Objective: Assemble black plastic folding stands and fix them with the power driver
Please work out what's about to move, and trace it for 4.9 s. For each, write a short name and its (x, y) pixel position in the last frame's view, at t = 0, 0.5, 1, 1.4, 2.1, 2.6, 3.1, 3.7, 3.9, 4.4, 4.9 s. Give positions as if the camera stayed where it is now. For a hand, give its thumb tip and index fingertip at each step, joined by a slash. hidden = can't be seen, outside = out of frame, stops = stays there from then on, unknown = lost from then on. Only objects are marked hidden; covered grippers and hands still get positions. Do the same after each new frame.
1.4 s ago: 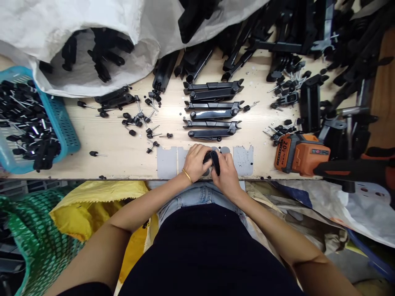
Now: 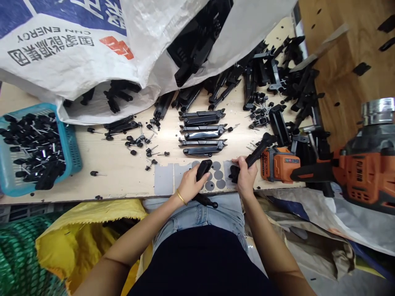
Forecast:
black plastic stand body: (202, 172) (207, 183) (210, 186) (210, 186) (202, 173) (205, 172) (200, 166) (199, 165) (199, 165) (197, 165) (200, 165)
short black plastic arm: (207, 201) (208, 217) (213, 221) (209, 221) (177, 172) (178, 171) (182, 166) (183, 176) stops
long black forked arm: (254, 155) (229, 152) (233, 162) (232, 162) (233, 172) (234, 171) stops
black-headed metal pin: (231, 128) (231, 128) (231, 128) (231, 128) (231, 128) (231, 128) (228, 126) (221, 166) (219, 167) (211, 165) hidden
black-headed metal pin: (165, 154) (165, 154) (165, 154) (165, 154) (165, 154) (165, 154) (165, 154) (164, 155) (171, 156) (178, 162) hidden
left hand: (208, 173)/(206, 171) (210, 186)/(209, 181) (207, 193)/(206, 187) (207, 193)/(205, 187) (201, 173)/(204, 168) (207, 177)/(208, 168) (209, 170)/(215, 164) (168, 158)/(163, 152) (178, 160)/(172, 152) (179, 164)/(181, 159) (182, 167)/(181, 162)
right hand: (240, 156)/(238, 160) (221, 158)/(215, 166) (224, 161)/(217, 175) (222, 162)/(216, 176) (220, 179)/(223, 188) (213, 179)/(211, 168) (231, 128)/(227, 124) (223, 165)/(224, 162) (222, 168)/(220, 165) (214, 170)/(209, 165) (221, 178)/(219, 164)

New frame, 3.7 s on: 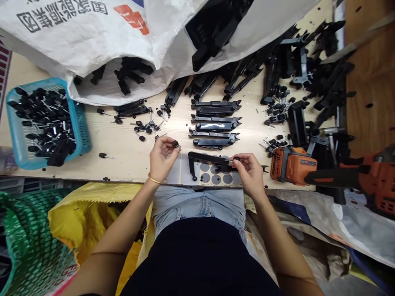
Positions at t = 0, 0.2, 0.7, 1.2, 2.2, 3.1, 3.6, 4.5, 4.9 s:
black plastic stand body: (209, 159) (209, 159) (206, 158) (209, 158) (204, 156) (210, 167) (221, 181) stops
short black plastic arm: (192, 168) (192, 168) (192, 168) (192, 169) (190, 162) (201, 193) (226, 217) (229, 214) (226, 212)
long black forked arm: (246, 168) (244, 168) (246, 168) (246, 168) (242, 167) (244, 167) (264, 150) (264, 153) (255, 149)
black-headed metal pin: (232, 162) (230, 163) (221, 160) hidden hidden hidden hidden hidden hidden
black-headed metal pin: (175, 144) (182, 146) (188, 153) hidden hidden hidden hidden hidden hidden
left hand: (179, 148)/(174, 141) (188, 151)/(183, 142) (189, 155)/(191, 150) (192, 158)/(191, 153) (195, 169)/(185, 150) (209, 169)/(209, 166) (221, 189)/(220, 182) (218, 175)/(226, 170) (223, 171)/(224, 162)
right hand: (235, 160)/(236, 158) (233, 164)/(231, 160) (225, 165)/(219, 160) (229, 173)/(230, 159) (202, 161)/(188, 151) (241, 179)/(237, 176) (244, 151)/(235, 163) (240, 156)/(233, 168) (234, 153)/(230, 164)

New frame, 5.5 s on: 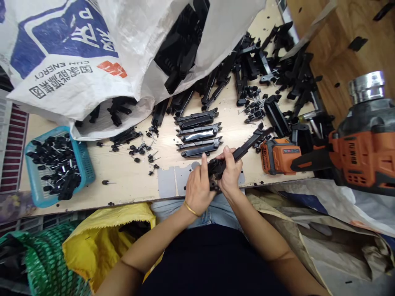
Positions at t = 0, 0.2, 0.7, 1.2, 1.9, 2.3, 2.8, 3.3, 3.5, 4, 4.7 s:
black plastic stand body: (213, 171) (199, 171) (200, 194) (220, 182) (204, 160) (199, 143) (195, 145) (192, 147) stops
short black plastic arm: (181, 189) (172, 183) hidden hidden hidden hidden hidden hidden hidden hidden hidden
long black forked arm: (244, 148) (229, 158) (210, 191) (230, 174) hidden hidden hidden hidden hidden hidden hidden
folded black plastic stand: (196, 119) (196, 119) (196, 119) (196, 119) (193, 118) (189, 103) (186, 105) stops
folded black plastic stand: (199, 133) (199, 133) (199, 133) (199, 133) (195, 131) (189, 116) stops
folded black plastic stand: (200, 147) (200, 147) (200, 147) (200, 147) (200, 147) (192, 129) stops
black plastic stand body: (160, 112) (160, 112) (160, 112) (160, 112) (160, 112) (160, 112) (160, 112) (151, 106) (206, 157) (210, 175) (222, 173)
short black plastic arm: hidden hidden hidden hidden hidden hidden hidden (125, 130) (126, 133) (175, 174) (176, 175)
left hand: (213, 183)/(206, 154) (200, 178)/(205, 159) (201, 205)/(200, 199) (219, 189)/(217, 166) (207, 169)/(222, 157) (203, 152)/(214, 139) (199, 150)/(203, 132) (126, 134)/(127, 128) (125, 135)/(129, 133) (178, 182)/(180, 176) (179, 193)/(180, 199)
right hand: (227, 146)/(224, 155) (235, 167)/(244, 155) (206, 201)/(218, 210) (219, 150)/(214, 151) (197, 124)/(195, 115) (194, 106)/(191, 100) (170, 103)/(169, 105) (146, 111)/(142, 103) (192, 160)/(192, 150) (207, 178)/(204, 171) (221, 174)/(222, 172)

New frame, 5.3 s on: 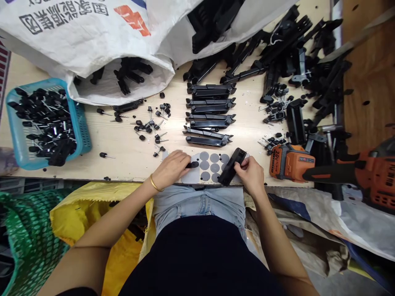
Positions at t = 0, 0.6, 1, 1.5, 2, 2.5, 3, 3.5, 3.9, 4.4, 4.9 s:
black plastic stand body: (232, 167) (218, 163) (214, 163) (215, 162) (215, 162) (215, 164) (219, 172) (214, 172) (213, 165) (211, 160) (216, 170)
short black plastic arm: (191, 164) (204, 163) (206, 162) (208, 160) (208, 158) (207, 160) (205, 162) (194, 160) (188, 159) (214, 196) (216, 207)
long black forked arm: hidden hidden hidden hidden hidden hidden hidden (283, 72) (297, 79) (253, 132) (242, 139)
left hand: (190, 167)/(191, 166) (207, 165)/(206, 157) (209, 164)/(208, 157) (207, 161)/(208, 154) (210, 161)/(213, 154) (211, 161)/(213, 156) (206, 161)/(210, 155) (212, 171)/(215, 171) (207, 166)/(213, 163) (216, 164)/(214, 166) (217, 173)/(218, 170)
right hand: (237, 163)/(244, 166) (216, 166)/(215, 155) (213, 167)/(211, 154) (213, 166)/(211, 152) (213, 166)/(211, 151) (215, 168)/(213, 152) (230, 157)/(225, 150) (279, 80)/(284, 80) (295, 93)/(295, 90) (239, 147)/(234, 150) (229, 158)/(224, 154)

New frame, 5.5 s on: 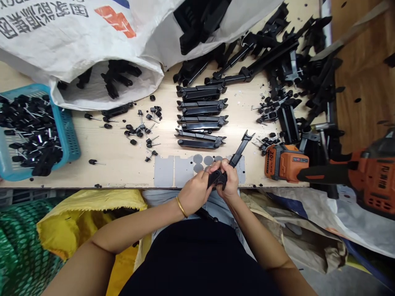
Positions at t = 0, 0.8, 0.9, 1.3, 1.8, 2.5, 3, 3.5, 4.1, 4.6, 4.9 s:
black plastic stand body: (212, 178) (200, 163) (201, 162) (202, 162) (197, 161) (197, 161) (198, 161) (199, 162) (193, 166) (192, 162) (193, 166)
short black plastic arm: (207, 215) (175, 160) (175, 160) (175, 160) (179, 170) (179, 170) (180, 173) (181, 173) (180, 172) (182, 168) (191, 181)
long black forked arm: (238, 154) (231, 161) (229, 161) (233, 159) (231, 168) (233, 168) (236, 168) (237, 169) (230, 169) (221, 167) (220, 168)
black-headed metal pin: hidden hidden hidden hidden (256, 115) (221, 161) (215, 162) hidden hidden hidden hidden
black-headed metal pin: hidden hidden hidden hidden hidden (166, 152) (176, 158) (177, 158) hidden hidden hidden
left hand: (210, 183)/(212, 176) (201, 166)/(208, 155) (204, 168)/(210, 155) (209, 167)/(210, 157) (173, 155)/(175, 150) (169, 153)/(166, 150) (181, 161)/(180, 158) (183, 161)/(180, 159) (187, 181)/(175, 160) (192, 176)/(177, 157) (191, 173)/(188, 154)
right hand: (223, 161)/(223, 171) (238, 155)/(240, 158) (228, 161)/(229, 157) (214, 168)/(210, 160) (252, 114)/(254, 117) (221, 161)/(221, 158) (217, 170)/(215, 160) (223, 171)/(216, 162) (197, 173)/(184, 161) (194, 168)/(178, 160) (221, 176)/(216, 171)

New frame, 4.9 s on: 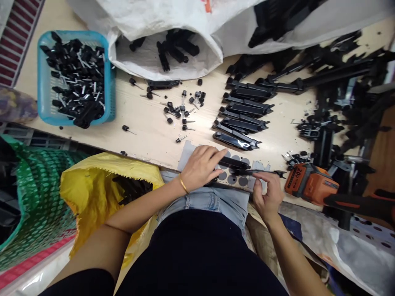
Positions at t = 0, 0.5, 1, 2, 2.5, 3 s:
black plastic stand body: (230, 163) (247, 182) (247, 184) (261, 177) (236, 185) (257, 199)
short black plastic arm: (221, 176) (242, 211) (246, 209) (254, 204) hidden hidden
long black forked arm: (262, 173) (299, 169) (298, 164) (314, 168) (283, 199) (279, 199)
left hand: (224, 169)/(227, 150) (251, 193)/(243, 182) (257, 171)/(252, 173) (261, 209)/(261, 167) (224, 190)/(235, 178) (269, 229)/(264, 196)
right hand: (253, 180)/(251, 175) (281, 165)/(266, 171) (277, 163)/(260, 166) (292, 160)/(272, 166) (255, 196)/(259, 193) (279, 206)/(250, 195)

